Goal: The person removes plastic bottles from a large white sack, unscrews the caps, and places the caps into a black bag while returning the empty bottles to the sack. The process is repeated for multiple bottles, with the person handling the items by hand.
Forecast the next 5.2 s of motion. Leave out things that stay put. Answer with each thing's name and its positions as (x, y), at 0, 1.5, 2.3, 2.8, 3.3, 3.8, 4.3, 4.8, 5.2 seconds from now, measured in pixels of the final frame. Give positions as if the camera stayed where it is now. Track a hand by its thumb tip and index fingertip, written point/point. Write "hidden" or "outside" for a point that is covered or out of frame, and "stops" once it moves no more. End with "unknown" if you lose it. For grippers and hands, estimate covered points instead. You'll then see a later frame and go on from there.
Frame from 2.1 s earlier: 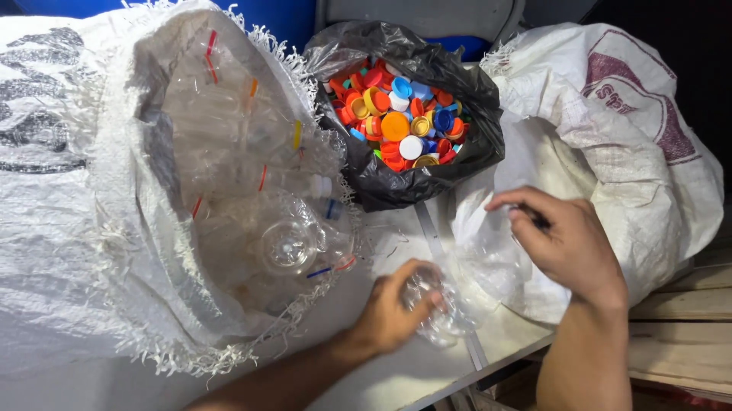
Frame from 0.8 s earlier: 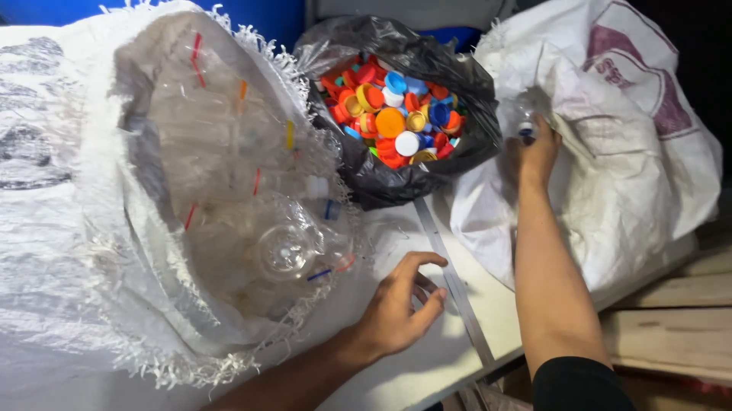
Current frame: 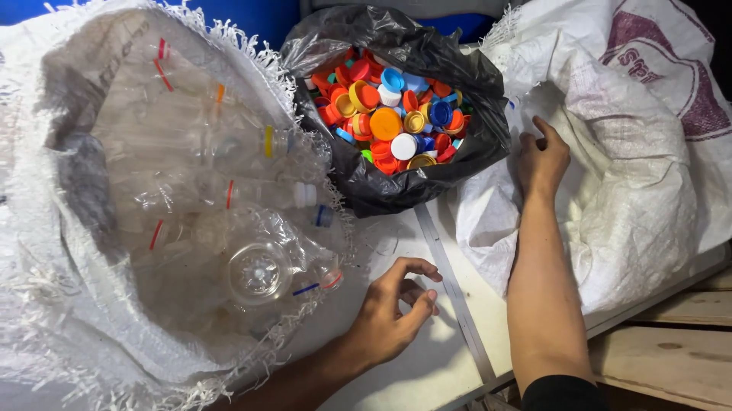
clear plastic bottle with yellow neck ring: (220, 139) (224, 131) (365, 105) (501, 194) (408, 255) (397, 251) (402, 249) (385, 252) (381, 255)
large orange cap: (385, 123) (385, 123) (385, 123) (385, 123) (385, 123) (381, 108) (390, 103) stops
white bottle cap: (403, 146) (403, 146) (403, 146) (403, 146) (403, 146) (403, 146) (403, 146) (394, 130) (437, 102)
left hand: (433, 295)/(432, 275) (416, 284)/(415, 288) (409, 283)/(409, 270) (394, 284)/(403, 246) (416, 285)/(411, 271) (399, 269)/(404, 257) (368, 256)/(402, 239) (398, 284)/(378, 230) (387, 289)/(396, 237)
right hand: (526, 136)/(537, 117) (260, 154)/(260, 109) (464, 80)/(464, 60) (555, 91)/(568, 96) (390, 161)/(391, 153) (383, 115)/(391, 95) (429, 118)/(432, 102) (384, 151)/(376, 120) (430, 121)/(423, 84)

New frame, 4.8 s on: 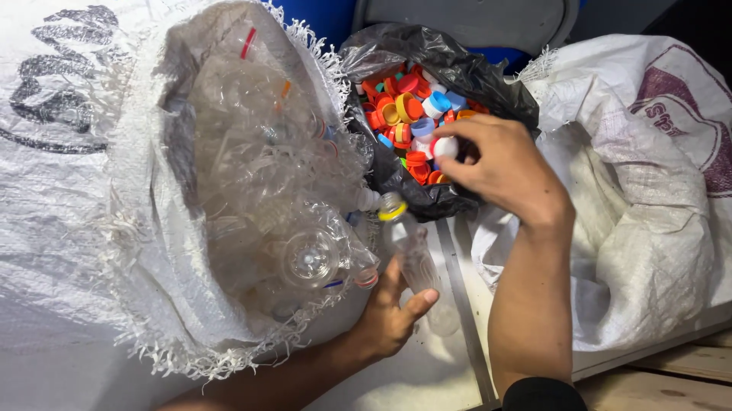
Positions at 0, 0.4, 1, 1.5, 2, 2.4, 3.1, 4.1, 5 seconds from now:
white bottle cap: (445, 147) (493, 127) (476, 147) (472, 146) (467, 145) stops
golden yellow cap: (453, 141) (453, 141) (453, 141) (454, 128) (455, 116) (456, 105) (460, 115) stops
left hand: (432, 294)/(415, 240) (423, 297)/(432, 249) (409, 274)/(436, 253) stops
right hand: (438, 165)/(435, 135) (488, 143)/(486, 108) (473, 152)/(483, 133) (447, 130)/(443, 100) (390, 127)/(381, 106) (455, 102)/(454, 87) (481, 137)/(482, 128) (484, 113)/(485, 102) (524, 125)/(527, 82)

